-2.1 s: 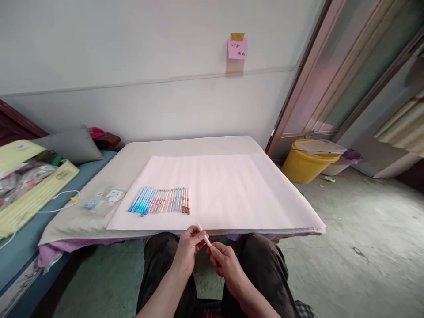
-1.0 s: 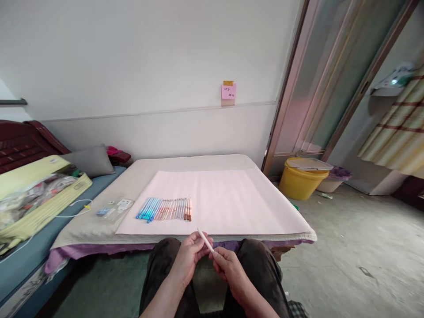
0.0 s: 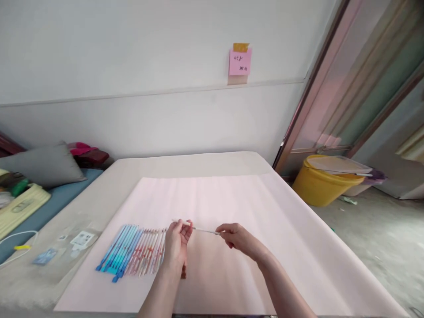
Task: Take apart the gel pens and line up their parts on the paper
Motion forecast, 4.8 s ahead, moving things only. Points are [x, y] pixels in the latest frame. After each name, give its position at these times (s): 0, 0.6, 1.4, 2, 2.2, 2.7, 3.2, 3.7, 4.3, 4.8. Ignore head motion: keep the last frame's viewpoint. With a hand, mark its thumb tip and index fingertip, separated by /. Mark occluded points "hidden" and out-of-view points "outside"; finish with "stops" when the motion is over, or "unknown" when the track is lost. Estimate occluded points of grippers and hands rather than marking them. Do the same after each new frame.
cream and brown gel pen: [213, 232] [204, 232] [215, 244] [205, 237] [204, 235] [213, 229] [214, 228] [213, 230] [206, 236] [206, 239]
left hand: [185, 219]/[184, 224] [201, 229]/[201, 230] [216, 242]/[216, 243] [209, 236]/[208, 237] [210, 235]/[209, 235] [192, 229]/[192, 226] [188, 236]/[191, 236] [191, 230]/[193, 232] [197, 229]/[198, 228] [199, 232]/[199, 231]
right hand: [223, 235]/[217, 236] [212, 236]/[206, 236] [214, 231]/[214, 235] [208, 238]/[204, 234] [209, 238]/[206, 232] [216, 230]/[213, 224] [218, 230]/[215, 225] [218, 232]/[214, 227] [212, 238]/[208, 234] [212, 240]/[207, 235]

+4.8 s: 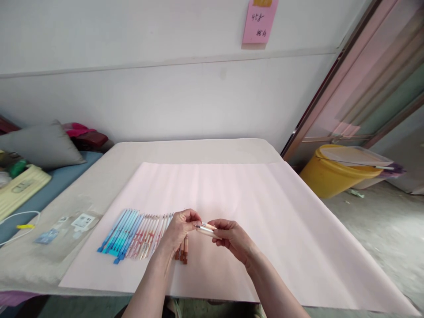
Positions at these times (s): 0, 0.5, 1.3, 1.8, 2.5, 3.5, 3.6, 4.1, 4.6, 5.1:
cream and brown gel pen: [209, 230] [209, 226] [209, 223] [212, 223] [252, 187] [252, 175] stops
left hand: [201, 222]/[201, 222] [197, 214]/[200, 213] [206, 219]/[206, 219] [207, 220]/[208, 220] [212, 221]/[210, 222] [213, 223]/[213, 225] [213, 223]/[213, 225] [210, 221]/[211, 223] [210, 222]/[211, 225] [165, 204]/[168, 204]
right hand: [215, 232]/[209, 226] [215, 226]/[211, 221] [218, 221]/[218, 218] [220, 219]/[222, 217] [256, 183]/[258, 183] [259, 176]/[257, 174] [257, 178]/[254, 175] [257, 179]/[252, 179] [253, 192]/[247, 189] [216, 223]/[212, 220]

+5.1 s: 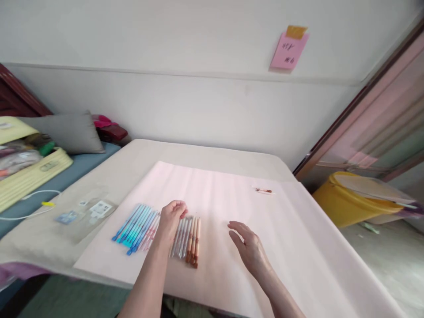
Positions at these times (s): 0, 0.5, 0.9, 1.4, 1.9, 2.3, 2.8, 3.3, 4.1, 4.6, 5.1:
cream and brown gel pen: [197, 242] [197, 242] [202, 241] [221, 237] [224, 235] [222, 234] [221, 230] [221, 231] [226, 236] stops
left hand: [186, 204]/[186, 205] [195, 234]/[195, 223] [208, 232]/[206, 226] [223, 230]/[223, 230] [220, 218]/[223, 219] [220, 219]/[220, 223] [226, 224]/[223, 229] [222, 221]/[220, 226] [200, 210]/[199, 213] [206, 214]/[204, 216] [196, 213]/[195, 213]
right hand: [233, 232]/[227, 228] [228, 250]/[224, 249] [229, 254]/[228, 254] [227, 240]/[223, 228] [229, 235]/[223, 244] [225, 237]/[222, 245] [226, 234]/[226, 242] [225, 236]/[228, 241] [235, 240]/[231, 238] stops

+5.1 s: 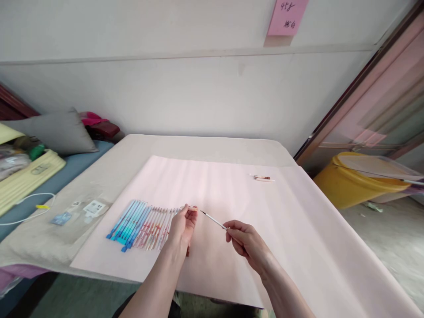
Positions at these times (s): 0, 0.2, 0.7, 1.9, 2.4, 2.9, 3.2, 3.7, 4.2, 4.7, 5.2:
cream and brown gel pen: [223, 227] [223, 227] [222, 226] [219, 226] [216, 226] [224, 231] [225, 234] [225, 234] [203, 214] [215, 224] [226, 235]
left hand: [189, 206]/[188, 206] [190, 205]/[189, 206] [193, 205]/[193, 207] [217, 219]/[215, 222] [215, 220]/[213, 221] [225, 227]/[222, 227] [228, 228]/[227, 228] [227, 227]/[228, 231] [205, 211]/[203, 211] [216, 221]/[216, 223] [227, 232]/[227, 233]
right hand: [229, 230]/[225, 229] [229, 231]/[224, 230] [229, 232]/[223, 230] [226, 230]/[220, 231] [225, 231]/[219, 229] [230, 221]/[229, 220] [224, 221]/[223, 224] [223, 220]/[221, 223] [231, 220]/[228, 222] [228, 224]/[227, 225] [229, 218]/[229, 216]

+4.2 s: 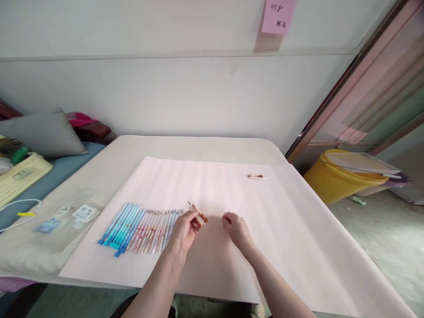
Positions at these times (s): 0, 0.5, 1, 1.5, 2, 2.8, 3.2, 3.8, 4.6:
cream and brown gel pen: [198, 215] [210, 224] [221, 234] [222, 237] [204, 219] [193, 215] [211, 225] [218, 233] [208, 223]
left hand: [199, 211]/[198, 211] [211, 221]/[211, 223] [222, 232]/[222, 232] [224, 235]/[225, 233] [210, 219]/[209, 221] [193, 210]/[192, 210] [213, 222]/[213, 223] [221, 232]/[220, 232] [212, 220]/[211, 224]
right hand: [226, 219]/[223, 221] [223, 223]/[222, 224] [223, 217]/[223, 216] [223, 222]/[220, 220] [226, 219]/[223, 219] [198, 232]/[191, 226] [218, 214]/[214, 213] [217, 219]/[216, 219] [216, 228]/[210, 225]

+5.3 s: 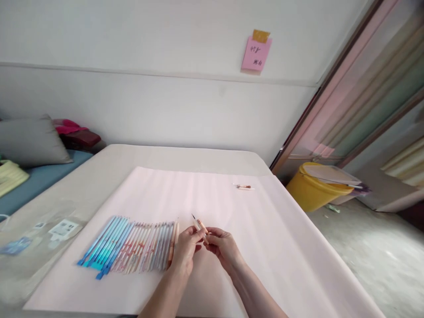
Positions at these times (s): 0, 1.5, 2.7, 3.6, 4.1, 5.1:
cream and brown gel pen: [202, 229] [248, 200] [245, 194] stops
cream and brown gel pen: [176, 238] [176, 238] [176, 238] [176, 238] [189, 248] [202, 233]
left hand: [205, 227]/[206, 229] [205, 226]/[204, 227] [200, 223]/[200, 224] [171, 210]/[172, 211] [181, 214]/[182, 215] [198, 221]/[200, 223]
right hand: [207, 236]/[204, 230] [251, 203]/[246, 196] [246, 198]/[242, 195] [188, 258]/[187, 255] [191, 256]/[194, 251] [206, 232]/[201, 246]

